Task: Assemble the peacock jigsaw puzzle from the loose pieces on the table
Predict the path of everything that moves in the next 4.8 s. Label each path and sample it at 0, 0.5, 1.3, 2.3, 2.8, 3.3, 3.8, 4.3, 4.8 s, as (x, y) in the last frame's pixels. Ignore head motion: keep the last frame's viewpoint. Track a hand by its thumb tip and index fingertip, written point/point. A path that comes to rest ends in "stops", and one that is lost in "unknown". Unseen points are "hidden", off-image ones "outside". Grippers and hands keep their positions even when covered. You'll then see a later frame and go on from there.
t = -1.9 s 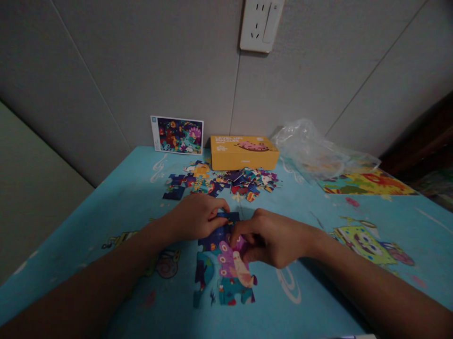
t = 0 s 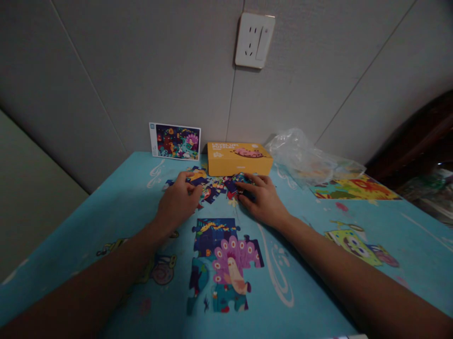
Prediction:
dark multicolored puzzle piece: hidden hidden (225, 196) (208, 185) hidden hidden hidden hidden hidden
dark blue patterned puzzle piece: hidden hidden hidden hidden hidden hidden (232, 189) (218, 178) (207, 175)
left hand: (201, 186)/(195, 176) (208, 193)/(208, 193) (219, 202)/(221, 193) (213, 188)/(210, 167) (211, 186)/(215, 182) (199, 180)/(205, 178) (201, 182)/(203, 170) (213, 186)/(218, 181) (202, 179)/(204, 173)
right hand: (241, 195)/(235, 185) (236, 195)/(238, 190) (233, 197)/(234, 197) (246, 184)/(244, 187) (235, 196)/(237, 184) (237, 193)/(237, 191) (236, 194)/(239, 194) (236, 195)/(236, 189) (241, 193)/(241, 185)

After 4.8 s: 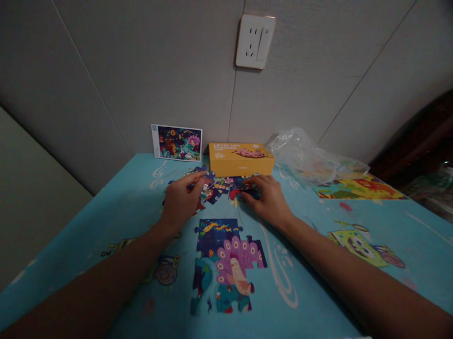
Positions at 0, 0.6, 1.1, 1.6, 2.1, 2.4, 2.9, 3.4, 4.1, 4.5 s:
teal and navy puzzle piece: hidden hidden hidden hidden hidden (230, 199) (228, 201) (210, 185) (215, 188) hidden
colorful leaf-patterned puzzle piece: hidden hidden hidden hidden hidden hidden hidden (236, 193) (237, 194) (227, 192)
left hand: (204, 179)/(206, 174) (202, 184)/(203, 179) (208, 188)/(209, 186) (221, 195)/(224, 183) (219, 196)/(225, 200) (219, 197)/(225, 196) (223, 202)/(231, 197) (203, 189)/(207, 194) (208, 193)/(215, 193) (225, 199)/(224, 177)
right hand: (244, 193)/(243, 186) (246, 193)/(245, 182) (243, 194)/(243, 186) (238, 193)/(241, 189) (233, 203)/(233, 190) (235, 203)/(235, 198) (232, 203)/(233, 199) (245, 192)/(245, 188) (245, 194)/(244, 193) (234, 203)/(233, 202)

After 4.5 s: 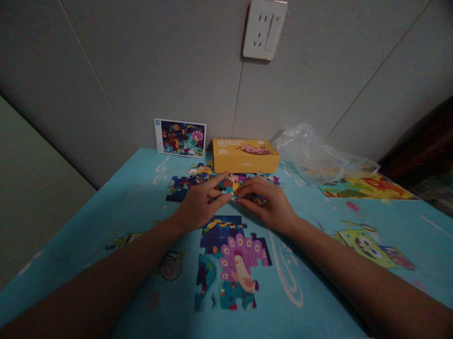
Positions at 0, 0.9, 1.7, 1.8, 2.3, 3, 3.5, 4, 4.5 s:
colorful leaf-patterned puzzle piece: (231, 188) (205, 178) hidden hidden hidden hidden hidden hidden hidden
white flower puzzle piece: hidden hidden (238, 199) (236, 198) (220, 182) (215, 199) stops
left hand: (230, 196)/(228, 174) (208, 180)/(203, 173) (229, 198)/(233, 189) (228, 195)/(232, 186) (211, 179)/(207, 180) (208, 185)/(210, 181) (220, 197)/(219, 203) (223, 199)/(221, 207) (232, 215)/(236, 208)
right hand: (239, 200)/(238, 199) (255, 189)/(256, 180) (243, 192)/(241, 191) (243, 192)/(242, 193) (251, 188)/(247, 187) (241, 192)/(242, 184) (240, 192)/(240, 185) stops

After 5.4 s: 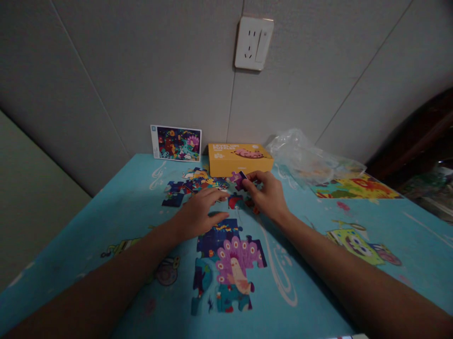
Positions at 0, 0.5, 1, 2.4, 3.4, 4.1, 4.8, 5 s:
assembled peacock puzzle section: (224, 265) (224, 265) (224, 265) (217, 257) (217, 260) (217, 259) stops
purple peacock tail puzzle piece: (239, 180) (229, 196) (237, 207) (248, 268) (250, 279) stops
left hand: (227, 214)/(232, 197) (221, 195)/(224, 187) (229, 209)/(230, 192) (235, 283)/(234, 255) (238, 254)/(235, 252) (234, 245)/(239, 249) (210, 220)/(231, 223) (206, 219)/(227, 218)
right hand: (244, 181)/(243, 184) (233, 202)/(239, 211) (238, 202)/(243, 203) (248, 256)/(251, 257) (246, 265)/(261, 261) (280, 276)/(283, 252) (289, 319)/(257, 281) (308, 317)/(259, 277)

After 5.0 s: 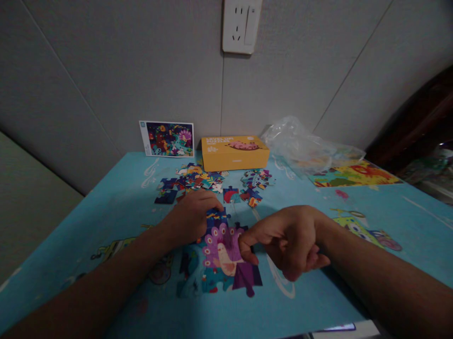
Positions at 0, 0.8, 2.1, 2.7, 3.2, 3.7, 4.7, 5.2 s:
assembled peacock puzzle section: (214, 252) (213, 263) stops
purple peacock tail puzzle piece: (246, 275) (247, 291) stops
navy puzzle piece with orange streak: hidden (248, 194) (233, 196) (216, 187) (183, 173) hidden hidden hidden
red and teal puzzle piece: (231, 195) (231, 195) (231, 195) (231, 195) (230, 195) (234, 193) (201, 176) (194, 177)
left hand: (200, 215)/(222, 213) (206, 214)/(224, 219) (218, 202)/(220, 196) (210, 191)/(211, 190) (188, 176)/(181, 172) (197, 179)/(195, 181) (196, 177)/(194, 177) (192, 176)/(188, 176)
right hand: (303, 312)/(254, 272) (246, 193)/(254, 187) (229, 204)/(239, 207) (233, 211)/(227, 205) (237, 203)/(233, 190) (237, 201)/(234, 183) (255, 177)/(254, 169) (250, 183)/(255, 171)

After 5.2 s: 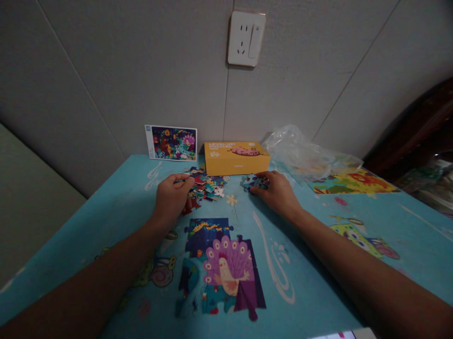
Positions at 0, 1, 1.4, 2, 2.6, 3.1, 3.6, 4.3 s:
light blue and purple puzzle piece: (251, 185) (232, 204) (231, 212) (237, 210) (233, 196) (240, 229) (241, 198) (235, 186)
left hand: (196, 180)/(191, 180) (225, 208)/(227, 193) (222, 208)/(227, 202) (225, 217)/(230, 201) (224, 210)/(224, 199) (226, 219)/(227, 222) (221, 211)/(222, 207) (222, 213)/(224, 216)
right hand: (251, 188)/(256, 177) (232, 201)/(236, 199) (231, 206)/(236, 207) (237, 203)/(244, 206) (236, 194)/(242, 196) (229, 221)/(230, 220) (240, 190)/(240, 189) (276, 173)/(271, 168)

